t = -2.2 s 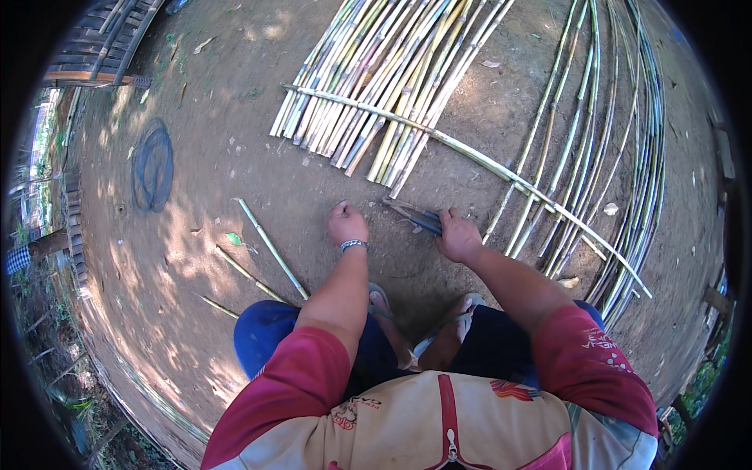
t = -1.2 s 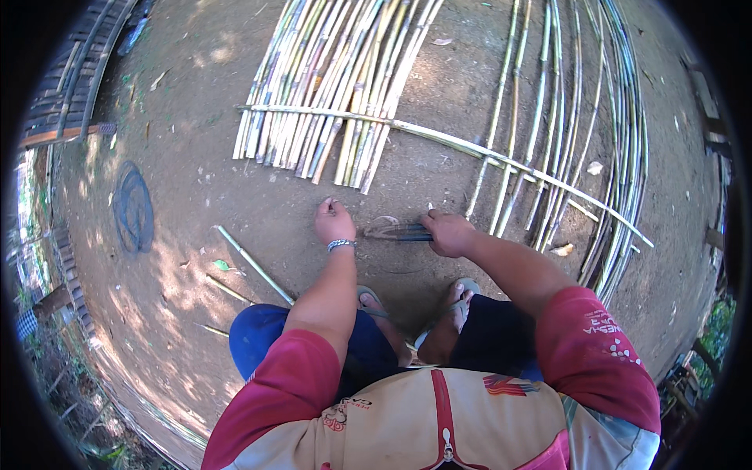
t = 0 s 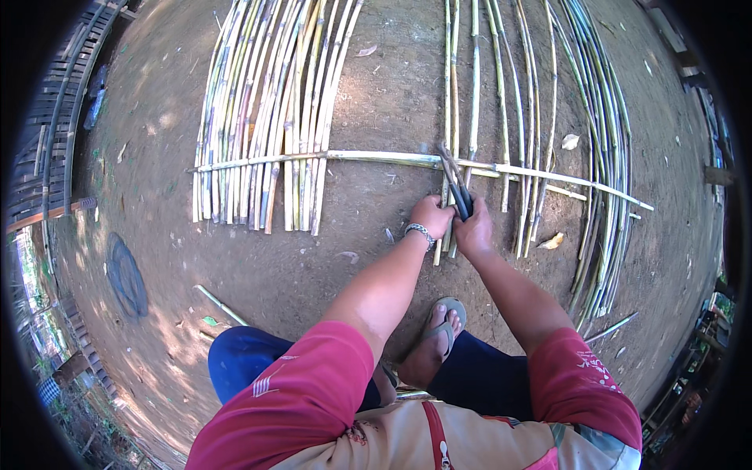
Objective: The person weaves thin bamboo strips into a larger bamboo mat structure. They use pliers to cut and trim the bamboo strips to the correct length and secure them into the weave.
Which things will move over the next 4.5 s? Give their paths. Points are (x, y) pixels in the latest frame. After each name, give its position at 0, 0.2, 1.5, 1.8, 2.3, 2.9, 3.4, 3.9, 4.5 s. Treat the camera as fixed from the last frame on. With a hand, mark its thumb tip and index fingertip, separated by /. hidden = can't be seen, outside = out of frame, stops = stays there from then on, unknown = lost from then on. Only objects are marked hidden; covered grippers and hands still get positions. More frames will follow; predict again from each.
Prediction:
metal pliers with blue handles: (455, 182) (426, 180) (415, 186) (450, 119) (443, 117) (300, 99) (423, 70) (387, 74) (364, 82)
thin pale green bamboo pole: (448, 117) (433, 107) (427, 45) (418, 69) (419, 41) (413, 40) (408, 31) (365, 45) (344, 79)
yellowish bamboo pole: (456, 117) (443, 109) (440, 42) (431, 64) (432, 34) (418, 33) (409, 22) (369, 22) (348, 76)
thick pale bamboo pole with dark patches: (475, 123) (455, 111) (472, 69) (465, 69) stops
left hand: (453, 209)/(443, 209) (430, 204)/(423, 206) (400, 198)/(385, 206) (401, 198)/(384, 206) (401, 197)/(385, 208) (404, 208)/(386, 210) (412, 212)/(391, 213) (395, 218)/(376, 226) (386, 228)/(368, 230)
right hand: (456, 213)/(467, 198) (436, 210)/(444, 192) (431, 220)/(443, 195) (436, 139)/(443, 134) (438, 125)/(438, 122) (310, 130)/(315, 117) (414, 98)/(418, 95) (380, 103)/(383, 96) (375, 107)/(378, 102)

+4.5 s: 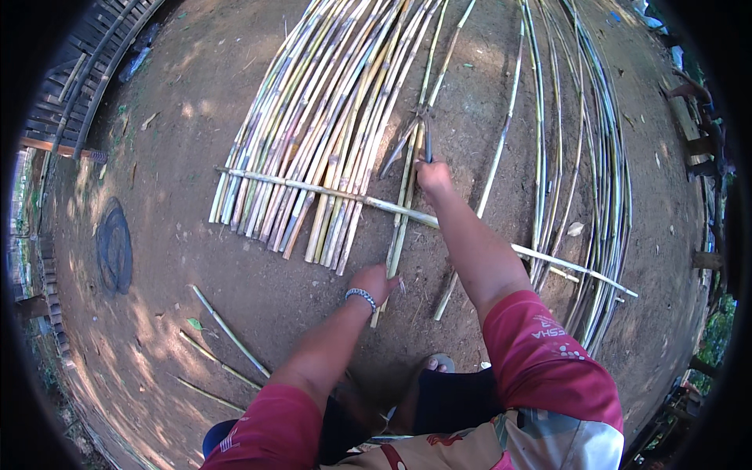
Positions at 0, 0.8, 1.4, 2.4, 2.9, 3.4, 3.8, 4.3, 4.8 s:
metal pliers with blue handles: (416, 136) (424, 122) (504, 247) (455, 308) stops
thin pale green bamboo pole: (415, 135) (397, 163) (394, 162) (403, 165) (393, 165) (392, 164) (392, 165) (391, 161) (392, 150)
yellowish bamboo pole: (422, 135) (410, 162) (408, 161) (409, 162) (402, 162) (403, 164) (401, 164) (401, 162) (397, 160)
left hand: (401, 279)/(382, 276) (358, 309)/(360, 314) (366, 291)/(365, 293) (371, 286)/(374, 292) (369, 278)/(370, 278) (367, 277)/(371, 277) (371, 271)/(370, 274) (367, 266)/(368, 272) (359, 263)/(366, 271)
right hand: (418, 162)/(421, 157) (417, 151)/(418, 141) (535, 286)/(528, 269) (398, 179)/(408, 178) (397, 161)/(406, 162) (396, 191)/(405, 191) (394, 185)/(404, 185) (391, 217)/(399, 189) (395, 218)/(399, 180)

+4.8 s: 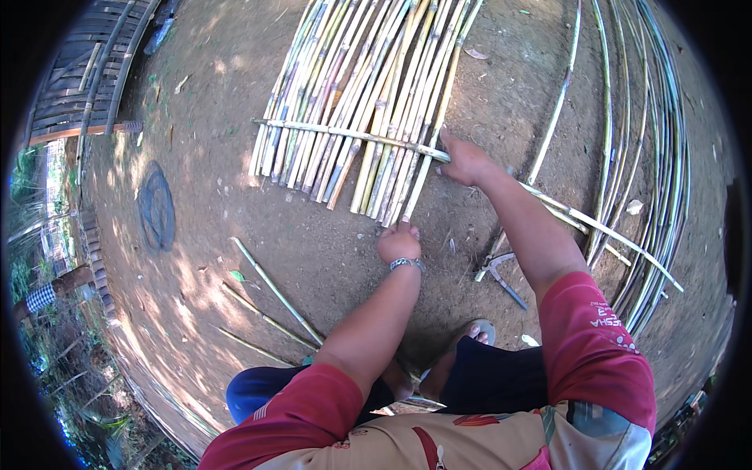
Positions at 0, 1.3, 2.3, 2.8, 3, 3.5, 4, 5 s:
metal pliers with blue handles: (502, 275) (502, 275) (501, 273) (516, 280) (546, 233) (425, 173) (428, 179) (534, 270)
yellowish bamboo pole: (443, 108) (441, 111) (447, 86) stops
thick pale bamboo pole with dark patches: (551, 129) (551, 129) (551, 129) (551, 129) (551, 129) (551, 129) (551, 129) (524, 131)
left hand: (404, 217)/(410, 225) (403, 222)/(400, 227) (423, 179)/(376, 148) (429, 176)/(379, 148) (430, 176)/(381, 147) (413, 174)/(386, 150) (419, 172)/(383, 149) (381, 137)/(352, 111)
right hand: (442, 171)/(446, 129) (427, 174)/(442, 148) (506, 293)/(513, 247) (522, 304)/(527, 268) (549, 244)/(538, 218) (426, 176)/(413, 183) (431, 173)/(418, 177) (475, 211)/(500, 191)

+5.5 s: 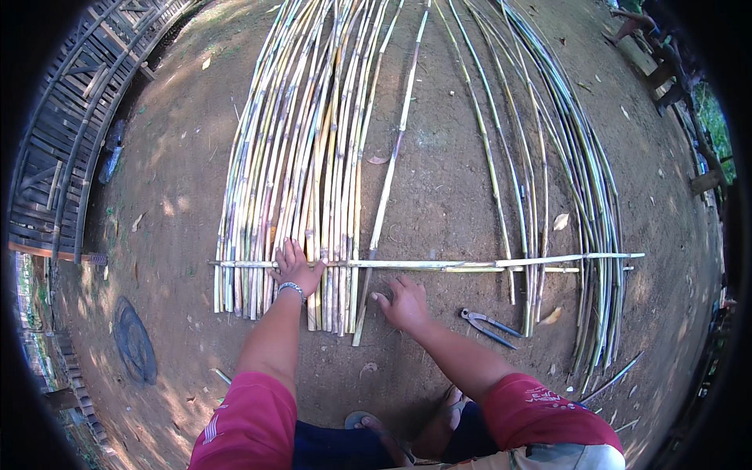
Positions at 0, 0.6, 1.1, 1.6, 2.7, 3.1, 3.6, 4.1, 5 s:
thick pale bamboo pole with dark patches: (389, 179) (391, 172) (391, 172) (377, 198) (411, 212) (417, 211) (422, 206) (427, 205) (428, 213)
short yellow-green bamboo pole: (490, 159) (490, 159) (461, 155) (380, 190) (414, 189) (418, 188) (417, 189) (407, 197) (371, 211)
right hand: (380, 294)/(389, 273) (393, 213)/(410, 198) (471, 237)/(475, 230) (369, 231)/(384, 220) (411, 251)/(427, 214) (420, 246)/(432, 221) (423, 239)/(435, 211) (416, 229)/(427, 210) (367, 241)/(383, 221)

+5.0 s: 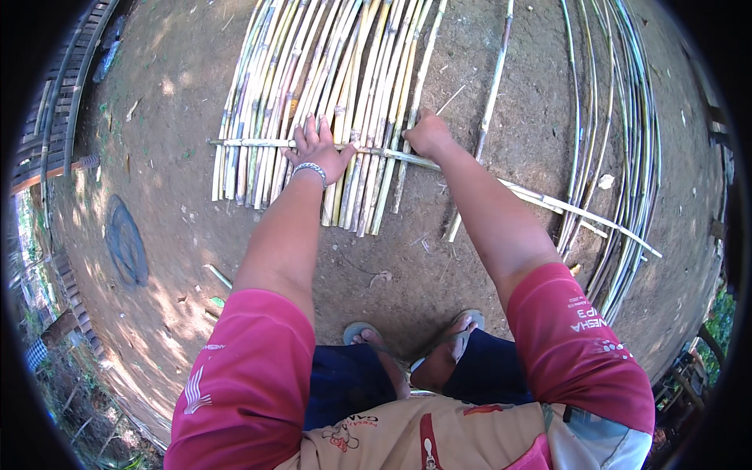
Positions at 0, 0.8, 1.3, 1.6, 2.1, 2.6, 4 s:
thick pale bamboo pole with dark patches: (488, 117) (488, 117) (488, 117) (485, 121) (424, 110) (447, 51) (447, 51)
short yellow-green bamboo pole: (417, 100) (411, 109) (410, 114) (416, 106) stops
slender gray-green bamboo pole: (578, 123) (578, 123) (578, 123) (578, 123) (578, 123) (578, 123) (458, 127)
pair of slender tan bamboo poles: (592, 132) (592, 132) (592, 132) (592, 132) (592, 132) (592, 132) (479, 133)
right hand: (405, 133)/(425, 115) (404, 117)/(420, 116) (407, 129)/(420, 132) (470, 139)/(486, 132) (416, 137)/(429, 126) (479, 152)/(491, 142) (428, 197)/(462, 176)

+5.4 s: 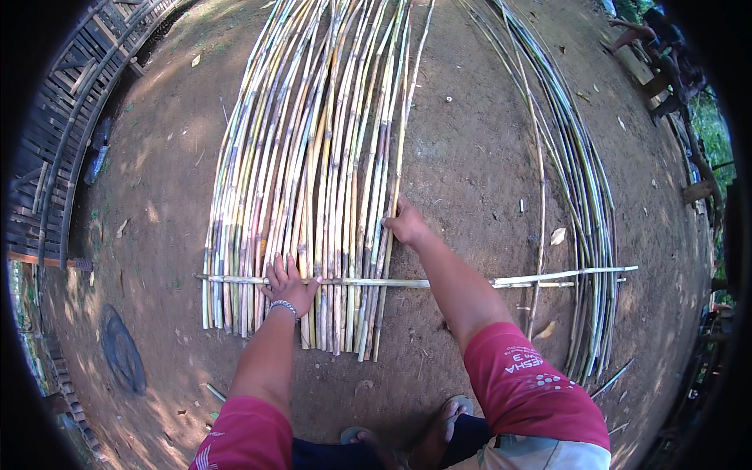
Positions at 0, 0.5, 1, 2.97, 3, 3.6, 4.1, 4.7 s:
pair of slender tan bamboo poles: (396, 188) (412, 175) (403, 173) (393, 244) (393, 244) (394, 249) (402, 234) (392, 236)
right hand: (385, 223)/(392, 199) (400, 176)/(413, 170) (395, 177)/(411, 166) (364, 358)/(347, 339) (364, 356)/(347, 338) (371, 332)/(365, 298) (397, 181)/(413, 182) (383, 174)/(400, 177)

